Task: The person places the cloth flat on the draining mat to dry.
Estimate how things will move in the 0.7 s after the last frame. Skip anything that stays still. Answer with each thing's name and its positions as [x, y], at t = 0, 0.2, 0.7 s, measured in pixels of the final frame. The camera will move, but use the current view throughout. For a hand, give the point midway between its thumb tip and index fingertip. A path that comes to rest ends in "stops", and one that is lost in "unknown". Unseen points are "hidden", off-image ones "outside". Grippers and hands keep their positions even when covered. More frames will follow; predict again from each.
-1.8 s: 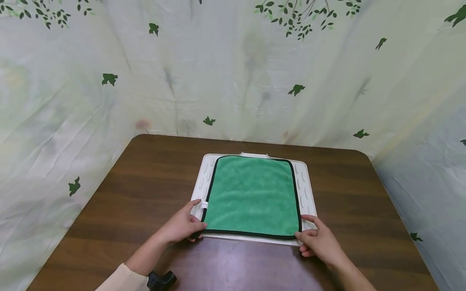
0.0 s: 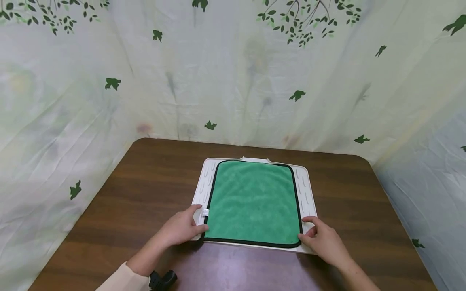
left hand: [199, 216] [206, 198] [237, 174]
right hand: [293, 227] [289, 209] [251, 176]

